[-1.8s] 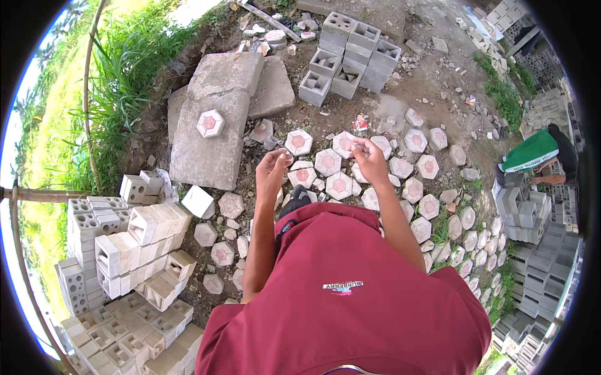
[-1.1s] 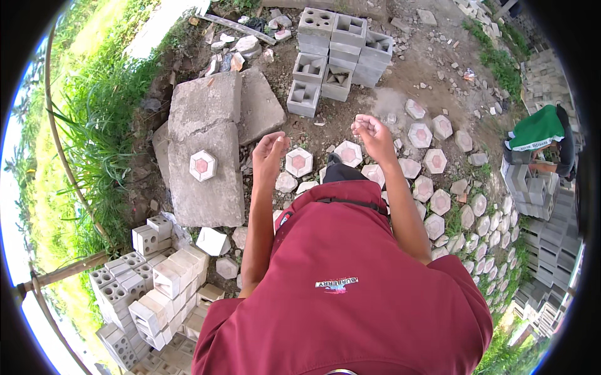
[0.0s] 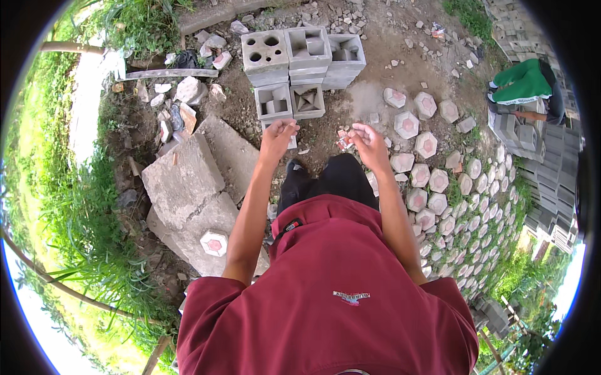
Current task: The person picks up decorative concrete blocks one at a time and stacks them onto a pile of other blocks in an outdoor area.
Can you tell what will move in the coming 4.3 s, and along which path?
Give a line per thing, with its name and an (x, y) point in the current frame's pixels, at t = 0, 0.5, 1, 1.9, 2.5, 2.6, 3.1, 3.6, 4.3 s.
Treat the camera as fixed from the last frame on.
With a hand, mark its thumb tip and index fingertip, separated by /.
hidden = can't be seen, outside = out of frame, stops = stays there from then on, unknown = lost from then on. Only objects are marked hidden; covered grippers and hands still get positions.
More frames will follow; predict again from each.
square concrete block with triangular pattern, brownish gray: (307, 99) (307, 99) (307, 99) (331, 104) (362, 108) (364, 118) (391, 173) (448, 241) (476, 296)
left hand: (292, 125)/(294, 125) (303, 121)/(304, 123) (311, 113)/(310, 120) (326, 123)/(319, 122) (332, 119)/(331, 113) (334, 120)/(334, 115) (362, 148)/(369, 137) (447, 209)/(448, 205) (483, 282)/(483, 274)
right hand: (352, 134)/(352, 129) (328, 111)/(329, 108) (314, 98)/(327, 96) (349, 116)/(355, 110) (415, 129)/(398, 125) (406, 132)/(390, 127) (412, 212)/(404, 197) (435, 272)/(431, 257) (460, 306)/(456, 297)

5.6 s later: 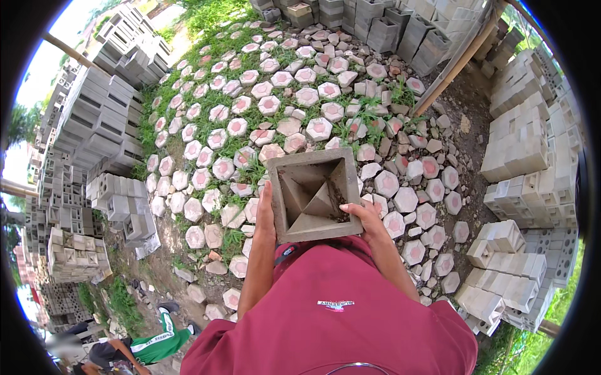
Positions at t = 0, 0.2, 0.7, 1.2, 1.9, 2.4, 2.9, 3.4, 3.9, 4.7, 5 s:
square concrete block with triangular pattern, brownish gray: (315, 195) (315, 155) (308, 79) (304, 24) outside outside outside outside outside outside outside
left hand: (264, 183)/(279, 179) (271, 147)/(287, 147) (269, 77)/(277, 84) (284, 19)/(282, 28) (278, 1)/(277, 3) outside outside outside outside outside outside
right hand: (345, 206)/(341, 199) (346, 169)/(342, 167) (334, 87)/(331, 91) (325, 30)/(323, 34) (303, 3)/(302, 7) outside outside outside outside outside outside/(331, 3)

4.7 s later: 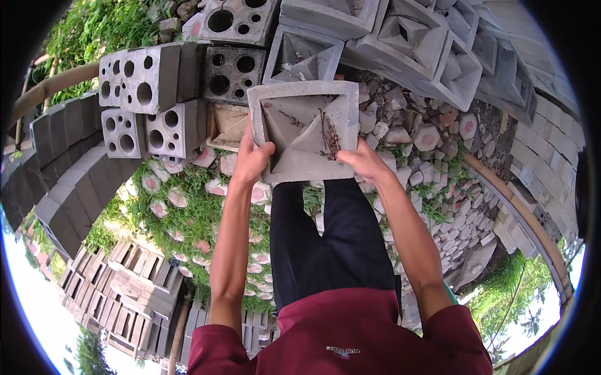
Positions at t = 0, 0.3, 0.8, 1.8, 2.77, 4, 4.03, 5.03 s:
square concrete block with triangular pattern, brownish gray: (304, 130) (310, 82) (310, 63) (307, 56) (307, 56) hidden hidden hidden
left hand: (271, 147)/(263, 109) (281, 92)/(275, 62) (279, 64)/(278, 41) (261, 110)/(262, 91) (371, 265)/(379, 256) (441, 312)/(442, 309) (442, 312)/(443, 309) (460, 310)/(460, 308)
right hand: (338, 152)/(333, 137) (338, 110)/(336, 105) (328, 90)/(329, 90) (345, 137)/(350, 138) (344, 290)/(345, 284) (423, 324)/(422, 321) (425, 324)/(424, 321) (449, 319)/(448, 316)

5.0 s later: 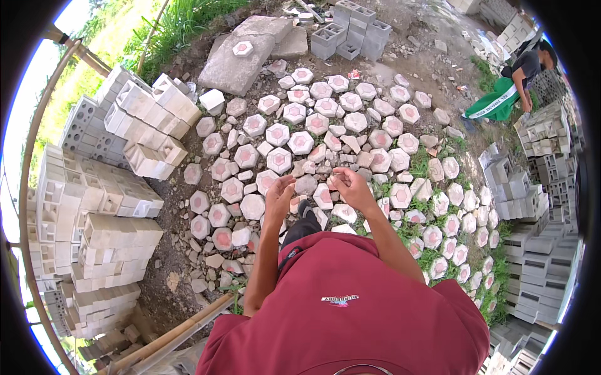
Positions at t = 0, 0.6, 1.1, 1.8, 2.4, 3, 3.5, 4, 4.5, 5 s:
square concrete block with triangular pattern, dark gray: (324, 37) (324, 37) (324, 37) (324, 37) (324, 37) (324, 37) (324, 43) (323, 44) (326, 30) (323, 0)
left hand: (292, 184)/(291, 176) (270, 118)/(272, 116) (280, 42)/(281, 42) (302, 5)/(304, 6) outside (317, 18)/(315, 18) (316, 41)/(313, 40) (313, 41)/(315, 40) (315, 27)/(317, 24) outside
right hand: (333, 180)/(335, 172) (321, 106)/(323, 105) (310, 37)/(313, 37) (319, 7)/(324, 9) (328, 3)/(332, 5) (328, 20)/(337, 23) (327, 43)/(337, 46) (327, 46)/(332, 49) (329, 34)/(334, 36) (325, 1)/(332, 7)

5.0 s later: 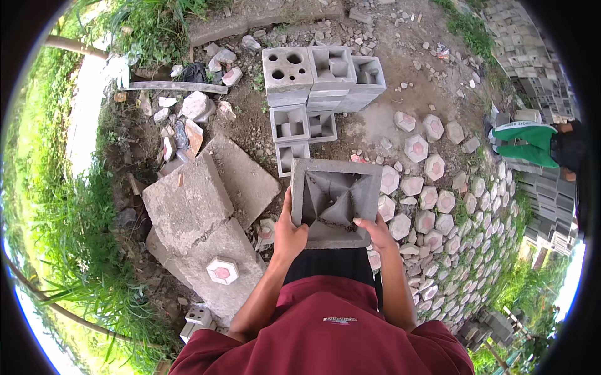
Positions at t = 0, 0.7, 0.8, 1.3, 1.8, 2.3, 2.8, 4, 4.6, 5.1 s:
square concrete block with triangular pattern, dark gray: (335, 203) (398, 268) (408, 284) (431, 319) (454, 310) (456, 320) (459, 345) (475, 354) stops
left hand: (301, 225)/(287, 188) (379, 259)/(384, 235) (392, 271)/(402, 248) (433, 304)/(443, 290) (460, 297)/(467, 287) (465, 308)/(468, 301) (466, 336)/(469, 329) (482, 348)/(482, 344) stops
right hand: (358, 221)/(362, 201) (398, 297)/(410, 282) (401, 310)/(413, 295) (411, 337)/(419, 329) (438, 325)/(440, 322) (444, 332)/(443, 330) (449, 355)/(448, 353) (468, 360)/(465, 359) stops

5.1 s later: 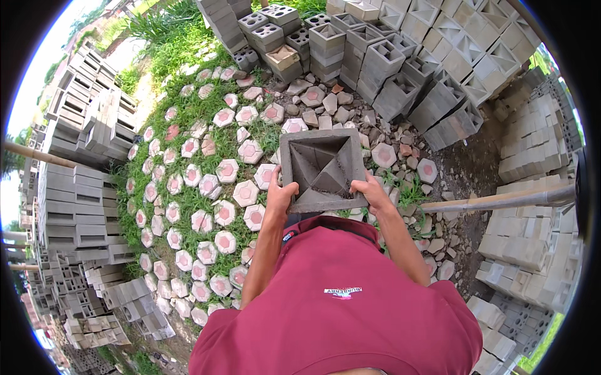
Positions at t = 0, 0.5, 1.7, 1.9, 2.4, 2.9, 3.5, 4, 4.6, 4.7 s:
square concrete block with triangular pattern, dark gray: (323, 170) (294, 88) (263, 14) (268, 10) (281, 21) (312, 35) (328, 32) stops
left hand: (296, 187)/(286, 166) (273, 99)/(267, 89) (246, 16)/(247, 15) (250, 12)/(254, 9) (264, 20)/(271, 17) (299, 31)/(304, 31) (315, 28)/(321, 27) (320, 26)/(323, 28) (318, 22)/(317, 28) (312, 22)/(312, 26)
right hand: (353, 186)/(351, 164) (316, 92)/(318, 91) (275, 20)/(279, 20) (275, 17)/(281, 20) (284, 29)/(293, 31) (317, 43)/(324, 43) (331, 40)/(338, 39) (338, 32)/(341, 39) (343, 33)/(342, 45) (338, 35)/(337, 46)

